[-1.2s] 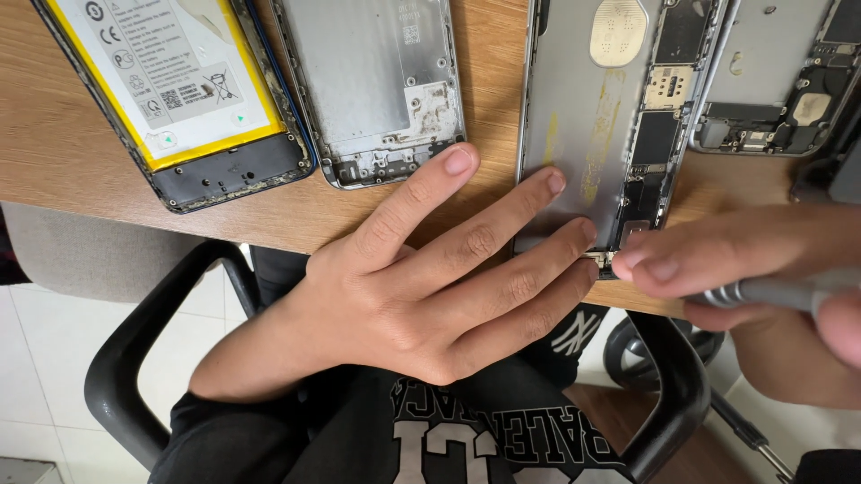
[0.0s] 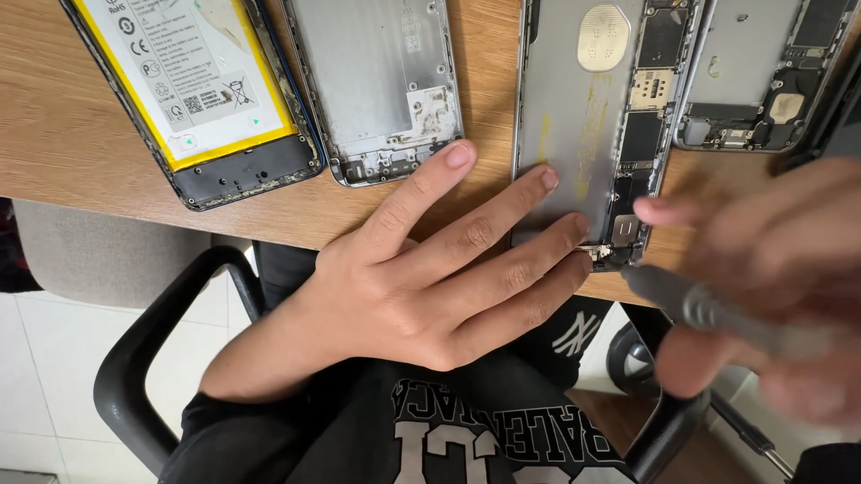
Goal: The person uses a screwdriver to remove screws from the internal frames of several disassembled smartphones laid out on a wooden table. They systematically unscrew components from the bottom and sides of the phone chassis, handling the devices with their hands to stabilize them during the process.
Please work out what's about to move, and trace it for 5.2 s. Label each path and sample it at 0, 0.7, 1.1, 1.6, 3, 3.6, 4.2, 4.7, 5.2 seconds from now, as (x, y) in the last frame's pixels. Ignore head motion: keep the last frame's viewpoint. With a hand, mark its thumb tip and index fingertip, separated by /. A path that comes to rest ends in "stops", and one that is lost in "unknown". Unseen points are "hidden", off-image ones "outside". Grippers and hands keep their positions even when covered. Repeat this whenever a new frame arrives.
gray precision screwdriver: (720, 312) (719, 282) (719, 306) (800, 236) outside outside (854, 88) (851, 95) (840, 90)
silver phone chassis with logic board and yellow marks: (600, 105) (603, 127) (603, 127) (610, 128) (603, 52) (574, 104) stops
left hand: (564, 261)/(582, 249) outside outside (517, 378)/(591, 334) (635, 283)/(724, 231) (588, 267)/(645, 230) (583, 269)/(642, 231) (579, 276)/(645, 239) (575, 281)/(626, 226)
right hand: (768, 369)/(689, 298) (674, 294)/(814, 307) (649, 342)/(808, 323) (676, 273)/outside outside (774, 108)/(750, 70) (751, 87)/(762, 60) outside/(743, 85) outside/(745, 69)

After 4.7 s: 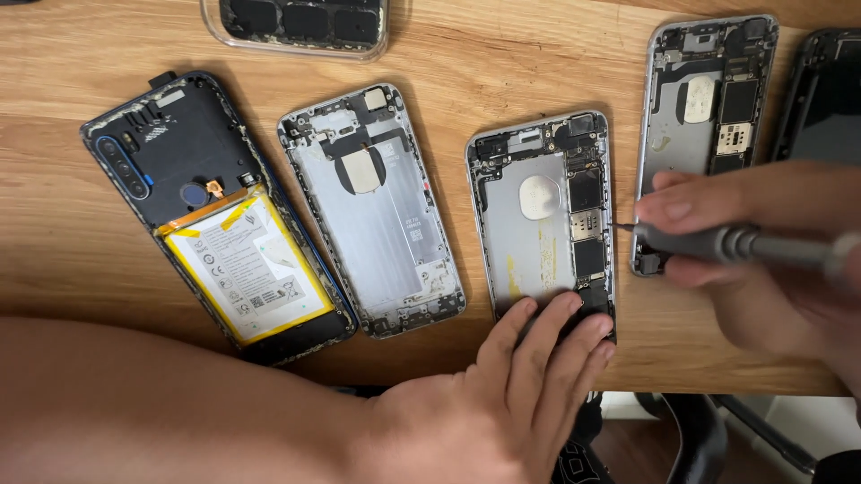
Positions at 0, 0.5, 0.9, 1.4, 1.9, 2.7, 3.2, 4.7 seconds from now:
gray precision screwdriver: (740, 243) (725, 252) (712, 259) (753, 281) (704, 270) (730, 255) (707, 267) (692, 245)
left hand: (565, 387)/(613, 349) (560, 398)/(595, 344) (565, 415)/(593, 342) (573, 406)/(596, 338) (570, 401)/(597, 340) (564, 407)/(595, 341) (562, 396)/(597, 344) (567, 392)/(599, 343)
right hand: (803, 257)/(670, 218) (795, 247)/(663, 221) (776, 274)/(648, 235) (805, 306)/(656, 255) (761, 328)/(682, 293) (771, 277)/(675, 248) (758, 312)/(670, 216) (739, 254)/(632, 229)

